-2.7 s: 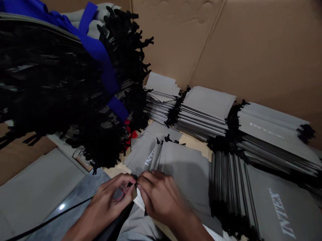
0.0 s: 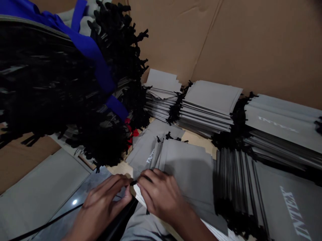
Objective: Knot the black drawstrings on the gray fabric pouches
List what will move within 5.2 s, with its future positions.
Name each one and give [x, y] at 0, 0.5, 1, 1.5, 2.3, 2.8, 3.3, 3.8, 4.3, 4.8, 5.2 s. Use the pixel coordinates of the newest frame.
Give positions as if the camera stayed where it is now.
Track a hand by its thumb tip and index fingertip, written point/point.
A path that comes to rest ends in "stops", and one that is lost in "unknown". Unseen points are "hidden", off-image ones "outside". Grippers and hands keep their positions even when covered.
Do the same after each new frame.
left hand: [130, 189]/[132, 186] [125, 189]/[126, 191] [134, 191]/[136, 176] [135, 188]/[137, 184] [127, 191]/[130, 182] [126, 178]/[117, 197] [129, 190]/[130, 192] [134, 186]/[130, 200] [134, 185]/[126, 203] [130, 185]/[123, 199] [125, 183]/[118, 199]
right hand: [140, 187]/[139, 188] [141, 187]/[139, 189] [141, 185]/[139, 183] [141, 186]/[140, 187] [142, 183]/[141, 186] [140, 184]/[142, 189] [135, 190]/[130, 183] [137, 192]/[134, 190] [135, 193]/[136, 193] [135, 190]/[133, 186] [136, 186]/[139, 189]

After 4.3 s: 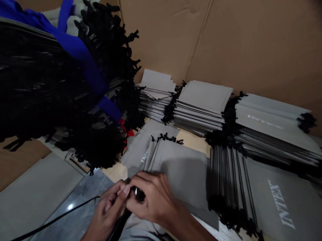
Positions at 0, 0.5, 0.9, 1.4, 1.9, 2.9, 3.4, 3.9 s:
stack of gray pouches with black drawstrings: [178, 175] [178, 174] [177, 175] [178, 174] [178, 172] [173, 168] stops
left hand: [129, 186]/[122, 204] [124, 186]/[118, 201] [120, 184]/[114, 201] [130, 194]/[129, 181] [130, 191]/[131, 187] [135, 180]/[133, 181] [152, 150]/[150, 150] [179, 168]/[160, 150]
right hand: [130, 194]/[132, 194] [130, 191]/[129, 188] [131, 187]/[134, 190] [133, 186]/[132, 186] [134, 188]/[135, 187] [170, 170]/[161, 167] [178, 185]/[175, 170] [174, 189]/[169, 170]

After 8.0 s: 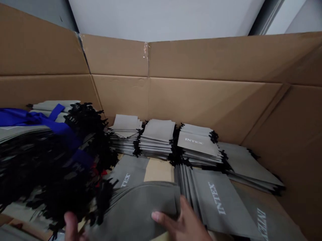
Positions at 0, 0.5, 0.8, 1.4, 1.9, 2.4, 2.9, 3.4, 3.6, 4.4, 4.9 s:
stack of gray pouches with black drawstrings: [138, 211] [134, 203] [132, 200] [141, 200] [144, 201] [144, 198] [145, 199] [146, 197] [146, 197] [148, 198] [150, 197]

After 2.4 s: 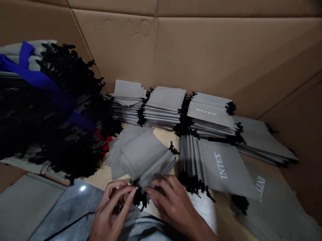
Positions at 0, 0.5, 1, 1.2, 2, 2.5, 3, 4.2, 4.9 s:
stack of gray pouches with black drawstrings: [147, 161] [148, 162] [149, 161] [149, 160] [151, 161] [154, 160] [148, 162] [144, 162] [151, 164]
left hand: [132, 195]/[133, 192] [139, 203]/[139, 192] [134, 203]/[135, 193] [143, 200]/[142, 193] [143, 204]/[143, 201] [144, 205]/[151, 201] [146, 205]/[148, 205] [144, 206]/[145, 208] [141, 209]/[142, 209]
right hand: [156, 194]/[148, 190] [155, 190]/[143, 189] [154, 193]/[143, 188] [157, 192]/[146, 190] [154, 205]/[152, 203] [157, 202]/[154, 201] [158, 208]/[151, 206] [159, 205]/[151, 202] [150, 211]/[150, 203]

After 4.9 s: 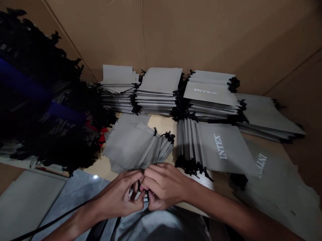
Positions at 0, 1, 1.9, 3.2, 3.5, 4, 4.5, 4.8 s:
stack of gray pouches with black drawstrings: [144, 151] [143, 146] [135, 145] stops
left hand: [139, 193]/[139, 193] [142, 170]/[139, 173] [132, 186]/[134, 179] [132, 182]/[132, 177] [130, 185]/[131, 186] [130, 183]/[131, 181] [127, 184]/[128, 185] [129, 185]/[128, 191]
right hand: [148, 194]/[147, 188] [145, 180]/[143, 176] [138, 176]/[133, 173] [138, 176]/[133, 176] stops

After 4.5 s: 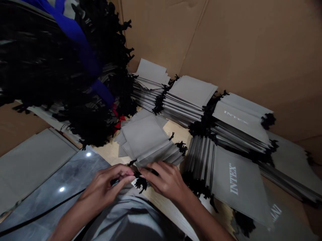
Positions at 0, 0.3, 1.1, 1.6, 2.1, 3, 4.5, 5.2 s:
left hand: [132, 176]/[133, 177] [134, 177]/[130, 183] [132, 177]/[131, 181] [137, 179]/[136, 175] [138, 178]/[137, 186] [134, 176]/[126, 191] [141, 177]/[143, 179] [141, 179]/[142, 169]
right hand: [147, 173]/[141, 171] [146, 174]/[140, 171] [145, 173]/[142, 172] [143, 174]/[143, 171] [145, 176]/[143, 179] [144, 175]/[143, 178] [155, 182]/[149, 179] [149, 173]/[146, 171]

